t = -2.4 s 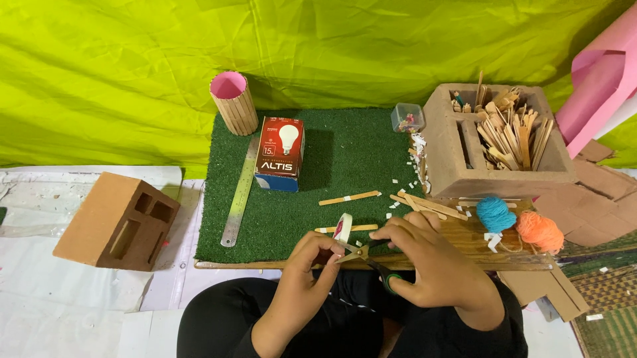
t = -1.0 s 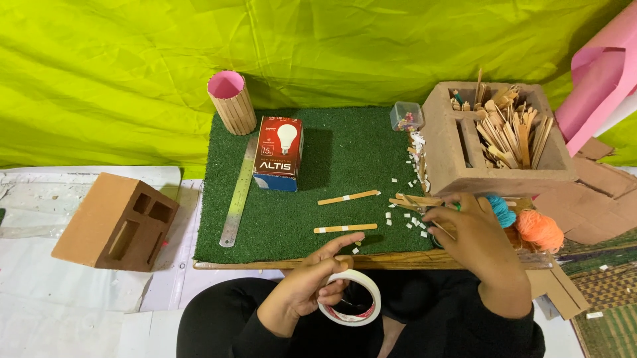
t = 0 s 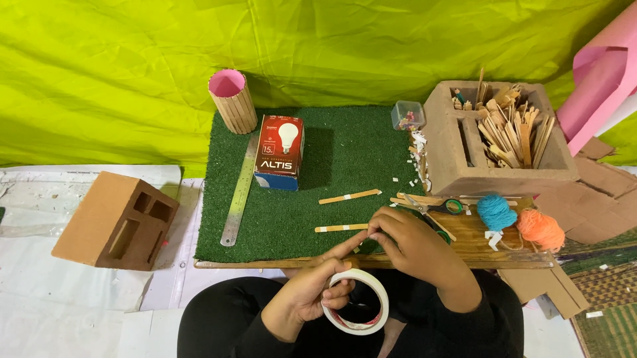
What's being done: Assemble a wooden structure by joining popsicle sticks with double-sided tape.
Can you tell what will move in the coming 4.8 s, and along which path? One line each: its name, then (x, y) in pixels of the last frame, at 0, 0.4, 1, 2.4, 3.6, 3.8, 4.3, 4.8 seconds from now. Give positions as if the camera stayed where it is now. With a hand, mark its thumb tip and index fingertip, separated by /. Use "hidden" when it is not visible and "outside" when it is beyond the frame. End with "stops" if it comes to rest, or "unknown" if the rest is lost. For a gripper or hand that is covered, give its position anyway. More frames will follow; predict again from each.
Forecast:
roll of white double-sided tape: (355, 301) (347, 289) (345, 287) (344, 288) (346, 277) (346, 276) (345, 279) (311, 249)
popsicle stick with tape pieces: (346, 228) (346, 228) (346, 227) (349, 199) stops
darker popsicle stick: (423, 200) (423, 200) (423, 200) (423, 200) (419, 201) (419, 201) (412, 202) (346, 247)
left hand: (352, 265)/(367, 233) (345, 258)/(346, 218) (345, 261)/(344, 221) (343, 266)/(357, 232) (347, 258)/(357, 241) (346, 257)/(356, 241) (346, 256)/(358, 244) (331, 254)/(332, 239)
right hand: (375, 235)/(373, 238) (378, 223)/(381, 232) (373, 224)/(371, 229) (374, 205)/(366, 200) (418, 203)/(415, 199) (418, 200)/(418, 204) (401, 200)/(405, 200) (346, 251)/(345, 242)

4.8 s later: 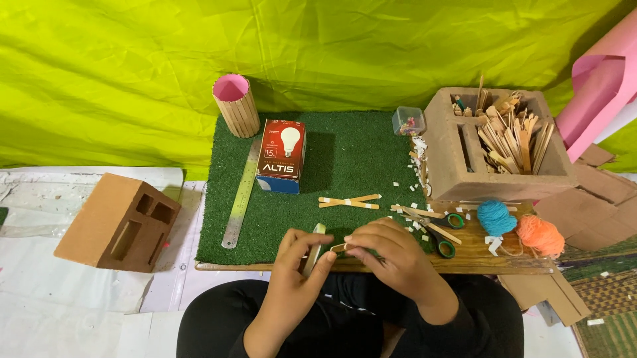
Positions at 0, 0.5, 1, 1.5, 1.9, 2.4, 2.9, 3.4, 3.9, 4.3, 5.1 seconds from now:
roll of white double-sided tape: (314, 250) (312, 245) (304, 242) (295, 236) (285, 231) (279, 229) (286, 228) (287, 228) stops
darker popsicle stick: (348, 246) (342, 243) (356, 246) (355, 252) (357, 232) (356, 231) (354, 231) (355, 231) (357, 230) (454, 205) (448, 205)
light popsicle stick: (422, 212) (422, 212) (418, 210) (444, 211) (444, 211) (444, 211) (444, 211) (444, 211) (444, 211) (444, 211) (435, 211)
left hand: (333, 255)/(334, 241) (326, 252)/(330, 256) (319, 249)/(324, 249) (316, 253)/(328, 247) (294, 247)/(295, 223) (279, 238)/(284, 221) (283, 235)/(289, 220) (285, 233)/(287, 217) (288, 232)/(291, 218) (286, 231)/(288, 217) (291, 231)/(293, 216)
right hand: (348, 252)/(347, 243) (349, 250)/(346, 249) (424, 203)/(415, 197) (373, 257)/(360, 240) (367, 237)/(360, 231) (368, 232)/(360, 229) (364, 235)/(359, 228) (365, 236)/(361, 230) (368, 235)/(363, 229) (454, 208)/(457, 206) (440, 221)/(440, 214)

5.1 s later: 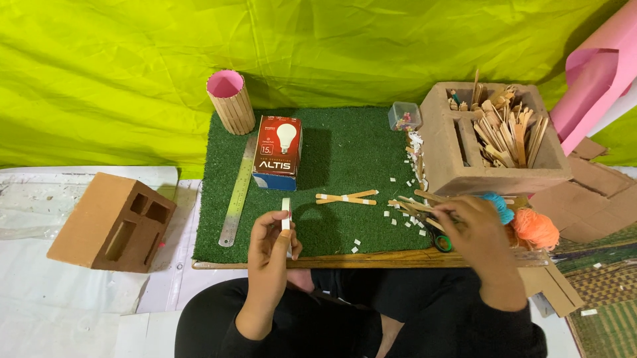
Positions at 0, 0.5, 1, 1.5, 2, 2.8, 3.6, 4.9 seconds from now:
roll of white double-sided tape: (286, 227) (286, 227) (289, 227) (302, 235) (303, 238) (312, 236) (305, 234) (280, 230)
light popsicle stick: (430, 208) (357, 225) (357, 238) (347, 245) (335, 247) (336, 253) (337, 250) (330, 238)
left hand: (286, 231)/(287, 216) (287, 233)/(289, 217) (314, 241)/(305, 226) (329, 252)/(319, 240) (332, 254)/(319, 246) (332, 266)/(326, 257) (322, 255)/(314, 253) (294, 233)/(277, 232)
right hand: (435, 218)/(435, 210) (363, 236)/(365, 226) (362, 246)/(359, 236) (353, 253)/(353, 242) (345, 259)/(338, 241) (344, 254)/(340, 254) (349, 271)/(340, 273) (355, 251)/(352, 242)

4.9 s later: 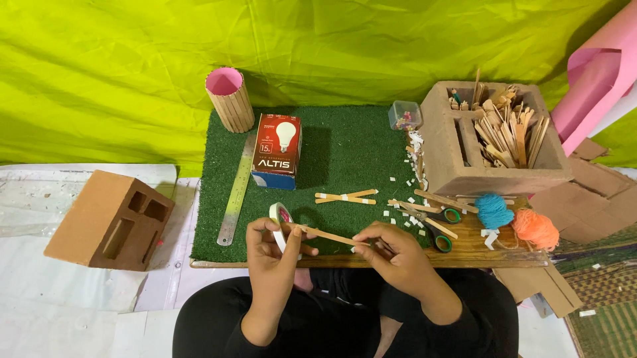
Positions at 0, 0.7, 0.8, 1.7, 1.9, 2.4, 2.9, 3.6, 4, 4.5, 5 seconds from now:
roll of white double-sided tape: (282, 229) (278, 227) (278, 229) (309, 239) (315, 243) (305, 228) (303, 228) (304, 230) (307, 232) (306, 231) (311, 240)
light popsicle stick: (332, 237) (344, 222) stops
left hand: (296, 232)/(279, 230) (286, 231)/(275, 224) (279, 233)/(276, 223) (315, 251)/(310, 232) (315, 248)/(318, 243) (301, 237)/(300, 230) (298, 237)/(296, 230) (302, 241)/(299, 241) (305, 244)/(300, 236) (304, 243)/(296, 232) (306, 243)/(310, 235)
right hand: (357, 249)/(353, 241) (375, 229)/(369, 224) (368, 231)/(364, 226) (397, 204)/(392, 196) (390, 212)/(384, 203) (430, 230)/(425, 218) (436, 242)/(428, 216) (435, 240)/(433, 205) stops

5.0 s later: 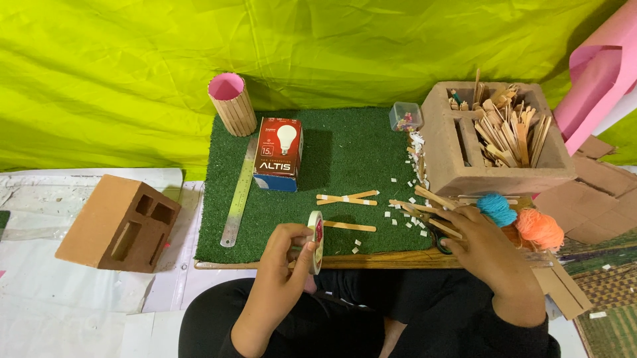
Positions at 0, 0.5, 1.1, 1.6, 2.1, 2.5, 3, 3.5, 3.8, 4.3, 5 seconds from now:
roll of white double-sided tape: (316, 242) (318, 242) (322, 240) (327, 241) (325, 242) (322, 253) (321, 284) (338, 296) (337, 298) (325, 288) (334, 297)
green and black scissors: (430, 221) (435, 218) (406, 239) (361, 263) (362, 264) (364, 261) (419, 211) (423, 219) stops
left hand: (310, 245)/(315, 237) (317, 252)/(319, 235) (324, 257)/(328, 238) (329, 267)/(335, 249) (332, 268)/(337, 251) (334, 276)/(344, 258) (326, 270)/(337, 236) (345, 258)/(355, 226) (344, 274)/(361, 234) (331, 268)/(324, 213) (346, 281)/(340, 218)
right hand: (444, 243)/(435, 208) (448, 234)/(435, 211) (407, 262)/(403, 222) (378, 283)/(362, 252) (379, 283)/(363, 256) (385, 272)/(368, 250) (428, 234)/(429, 216) (405, 230)/(399, 219) (361, 237)/(355, 231) (366, 234)/(356, 232) (367, 239)/(364, 241)

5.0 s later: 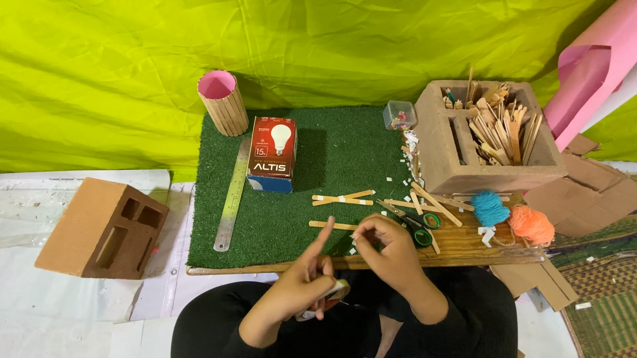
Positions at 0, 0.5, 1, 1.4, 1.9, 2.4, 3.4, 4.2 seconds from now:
roll of white double-sided tape: (324, 297) (317, 290) (317, 289) (318, 289) (318, 290) (316, 290) (320, 281) (325, 269)
left hand: (336, 281)/(330, 217) (328, 272)/(317, 219) (328, 271)/(317, 219) (329, 270)/(317, 218) (328, 273)/(317, 219) (328, 271)/(318, 217) (328, 263)/(329, 215) (324, 264)/(335, 243)
right hand: (357, 239)/(354, 241) (367, 233)/(363, 231) (368, 230)/(365, 233) (364, 230)/(365, 235) (363, 228)/(372, 240) (367, 223)/(380, 234) (358, 231)/(351, 223) (386, 220)/(371, 208)

